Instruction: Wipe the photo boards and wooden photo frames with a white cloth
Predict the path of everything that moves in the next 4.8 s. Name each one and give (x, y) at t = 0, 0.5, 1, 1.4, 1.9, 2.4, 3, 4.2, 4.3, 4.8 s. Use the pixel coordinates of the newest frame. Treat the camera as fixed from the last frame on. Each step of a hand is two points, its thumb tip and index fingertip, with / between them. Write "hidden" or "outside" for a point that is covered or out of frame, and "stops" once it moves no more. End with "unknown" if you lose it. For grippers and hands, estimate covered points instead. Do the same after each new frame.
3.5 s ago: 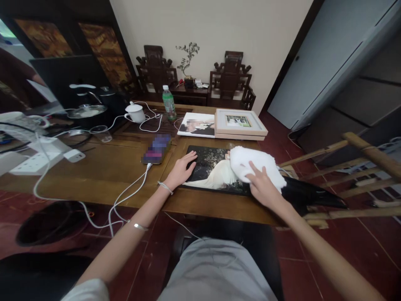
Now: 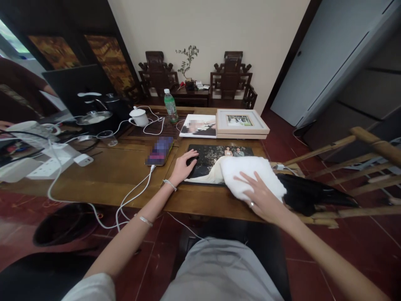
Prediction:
white cloth: (251, 177) (248, 147) (252, 187) (239, 146) (232, 181) (215, 152) (259, 162) (255, 183) (252, 177) (245, 151)
left hand: (197, 159)/(200, 155) (196, 159)/(198, 151) (196, 159)/(199, 152) (196, 159)/(199, 154) (196, 159)/(200, 154) (188, 151)/(192, 144) (198, 160)/(201, 154) (200, 161)/(202, 155) stops
right hand: (249, 197)/(240, 198) (239, 157)/(233, 154) (251, 207)/(242, 208) (226, 155)/(222, 154) (231, 202)/(219, 201) (205, 164)/(198, 162) (247, 170)/(242, 167) (247, 193)/(244, 197) (245, 185)/(245, 192) (238, 149)/(238, 157)

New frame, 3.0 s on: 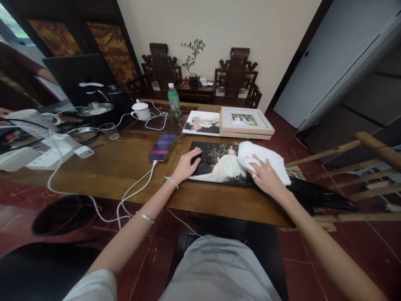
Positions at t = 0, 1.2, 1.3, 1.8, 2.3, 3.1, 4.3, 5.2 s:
white cloth: (263, 162) (258, 183) (256, 178) (249, 150) (248, 167) (235, 169) (221, 150) (214, 144)
left hand: (201, 158)/(204, 152) (203, 159)/(205, 153) (204, 160)/(205, 152) (204, 160)/(204, 152) (204, 160)/(204, 152) (201, 157)/(203, 149) (196, 150)/(199, 143) (201, 158)/(203, 151)
right hand: (250, 170)/(244, 166) (250, 194)/(247, 197) (249, 185)/(248, 192) (242, 149)/(241, 157) (243, 166)/(244, 176) (226, 170)/(229, 181) (210, 151)/(208, 155) (204, 136)/(203, 141)

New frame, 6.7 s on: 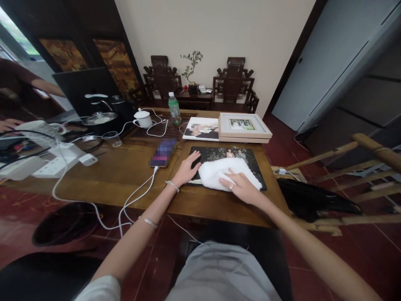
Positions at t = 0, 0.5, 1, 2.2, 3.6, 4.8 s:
white cloth: (229, 174) (250, 150) (253, 174) (232, 148) (243, 159) (256, 176)
left hand: (201, 162)/(203, 154) (201, 162)/(203, 155) (202, 162)/(203, 155) (201, 162)/(203, 155) (201, 160)/(203, 153) (196, 158)/(194, 147)
right hand: (222, 177)/(223, 185) (241, 146)/(240, 153) (249, 175)/(255, 185) (222, 157)/(215, 154) (239, 172)/(227, 168) (256, 196)/(243, 194)

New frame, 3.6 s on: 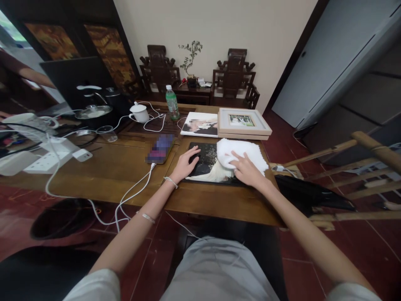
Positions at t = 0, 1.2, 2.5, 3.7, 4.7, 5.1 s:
white cloth: (241, 156) (254, 174) (234, 158) (254, 145) (258, 168) (259, 176)
dark wedding photo board: (223, 164) (223, 164) (223, 164) (234, 141) (207, 180) (191, 172)
left hand: (199, 157)/(201, 150) (194, 155)/(192, 144) (198, 159)/(200, 153) (187, 149)/(186, 137) (189, 199)/(182, 190) (183, 193)/(174, 188)
right hand: (237, 169)/(225, 165) (254, 194)/(241, 192) (232, 176)/(219, 172) (249, 167)/(254, 174) unknown

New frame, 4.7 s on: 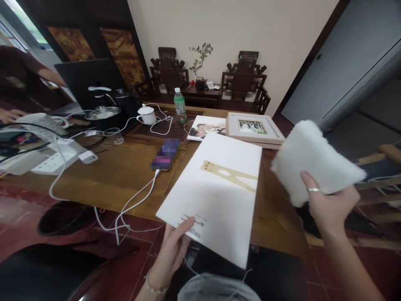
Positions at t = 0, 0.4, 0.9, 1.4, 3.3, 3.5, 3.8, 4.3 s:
white cloth: (271, 182) (272, 192) (274, 198) stops
dark wedding photo board: (214, 194) (196, 183) (196, 173) (196, 171) (206, 128) (208, 129) (208, 125) (202, 122)
white couple portrait photo board: (208, 128) (208, 128) (208, 128) (207, 129) (248, 123) (253, 125) (255, 125) (252, 126)
left hand: (194, 216)/(186, 203) (187, 207)/(178, 200) (187, 198)/(180, 191) (188, 193)/(180, 188) (211, 139)/(205, 136) (205, 140)/(194, 131) (198, 131)/(189, 126) (190, 121)/(185, 120)

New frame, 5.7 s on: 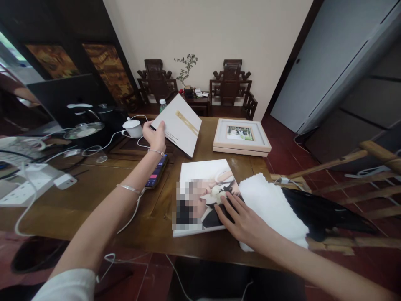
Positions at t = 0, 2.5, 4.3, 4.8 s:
dark wedding photo board: (177, 125) hidden hidden (211, 140)
white couple portrait photo board: (207, 196) (208, 195) (190, 132) (188, 135)
right hand: (231, 218)/(216, 206) (234, 164)/(235, 160) (212, 124)/(212, 127) (232, 149)/(230, 145)

